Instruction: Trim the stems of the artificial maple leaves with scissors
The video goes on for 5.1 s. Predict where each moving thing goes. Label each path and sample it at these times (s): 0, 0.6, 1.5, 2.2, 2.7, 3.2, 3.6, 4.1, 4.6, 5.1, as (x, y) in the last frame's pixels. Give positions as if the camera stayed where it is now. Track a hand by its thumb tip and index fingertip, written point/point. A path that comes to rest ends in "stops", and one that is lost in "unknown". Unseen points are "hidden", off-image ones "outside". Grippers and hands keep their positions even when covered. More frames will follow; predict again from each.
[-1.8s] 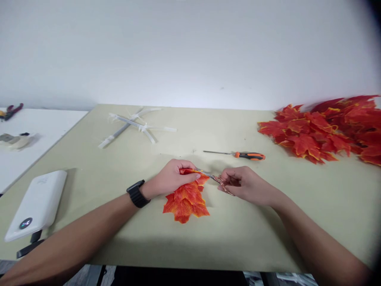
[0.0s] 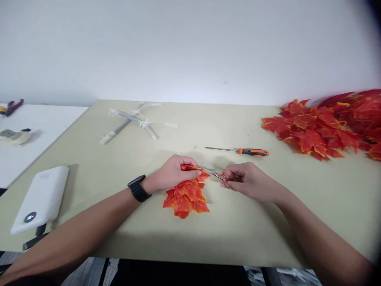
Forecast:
small bunch of red-orange artificial maple leaves: (186, 192) (184, 195) (182, 196) (182, 196) (182, 196) (182, 197) (182, 196) (183, 196) (193, 198) (196, 193)
small rose-gold scissors: (217, 175) (220, 177) (221, 180) (221, 181) (221, 181) (221, 182) (220, 181) (222, 181) (224, 179) (225, 176)
left hand: (202, 173)/(200, 177) (203, 176)/(197, 179) (202, 179)/(196, 181) (202, 180)/(196, 182) (202, 181)/(197, 182) (202, 181)/(197, 183) (201, 181)/(196, 183) (202, 180)/(197, 181) (200, 180)/(200, 172) (197, 175)/(197, 158)
right hand: (222, 182)/(232, 186) (225, 186)/(237, 188) (226, 189)/(236, 191) (225, 189)/(234, 192) (226, 189)/(236, 192) (227, 189)/(234, 193) (228, 189)/(233, 193) (228, 188)/(233, 191) (230, 186)/(235, 189) (232, 184)/(235, 187)

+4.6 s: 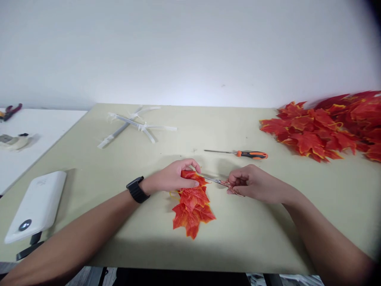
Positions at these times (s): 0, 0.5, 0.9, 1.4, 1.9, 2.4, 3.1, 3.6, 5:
small bunch of red-orange artificial maple leaves: (193, 203) (195, 197) (197, 195) (191, 191) (189, 186) (187, 181) (184, 187) (183, 187) (180, 187)
left hand: (199, 184)/(199, 175) (197, 179)/(196, 161) (196, 180)/(192, 184) (195, 168)/(189, 170) (196, 175)/(194, 161) (197, 174)/(198, 168) (199, 176)/(195, 179) (199, 176)/(194, 180) (197, 175)/(193, 177)
right hand: (230, 190)/(235, 193) (231, 187)/(235, 191) (232, 186)/(239, 189) (232, 185)/(241, 188) (231, 184)/(241, 187) (231, 183)/(240, 188) (231, 185)/(240, 188) (231, 187)/(237, 191) (227, 190)/(239, 194)

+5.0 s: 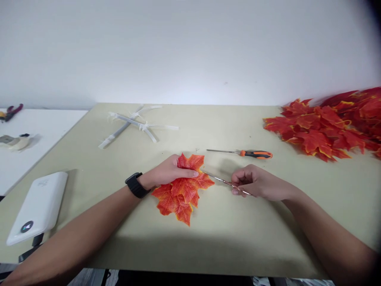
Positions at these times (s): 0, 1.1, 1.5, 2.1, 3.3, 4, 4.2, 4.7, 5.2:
small rose-gold scissors: (229, 184) (229, 185) (229, 185) (229, 185) (229, 184) (229, 186) (231, 186) (237, 184) (235, 187)
right hand: (230, 191)/(243, 195) (231, 192)/(241, 195) (231, 193)/(242, 196) (231, 193)/(242, 196) (232, 193)/(239, 196) (231, 195)/(243, 194) (231, 194)/(244, 193) (239, 193)/(254, 190) (239, 197)/(252, 195)

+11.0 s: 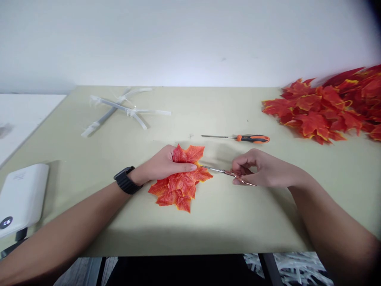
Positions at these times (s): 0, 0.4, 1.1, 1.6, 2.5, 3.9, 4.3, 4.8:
right hand: (232, 182)/(243, 183) (232, 182)/(242, 183) (230, 182)/(241, 183) (228, 181)/(242, 182) (227, 181)/(238, 182) (226, 181)/(235, 182) stops

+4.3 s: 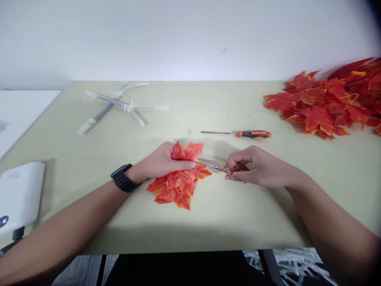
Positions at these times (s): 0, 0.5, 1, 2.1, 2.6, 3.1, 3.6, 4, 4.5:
small bunch of red-orange artificial maple leaves: (179, 176) (179, 175) (178, 175) (178, 175) (178, 175) (178, 175) (178, 178) (180, 185) (180, 188)
small rose-gold scissors: (221, 168) (222, 167) (223, 168) (224, 167) (224, 166) (224, 166) (228, 158) (222, 167) (217, 172)
left hand: (197, 166)/(185, 171) (197, 166)/(185, 170) (197, 166)/(183, 170) (198, 165)/(184, 170) (197, 165)/(184, 170) (197, 164)/(189, 168) (193, 159)/(191, 162) (196, 170)/(193, 174) (197, 173)/(193, 179)
right hand: (226, 177)/(236, 178) (227, 177)/(235, 177) (227, 177)/(236, 178) (229, 177)/(238, 177) (230, 175)/(238, 177) (230, 177)/(238, 175) (229, 166)/(238, 166) (225, 172)/(229, 172) (223, 178)/(222, 174)

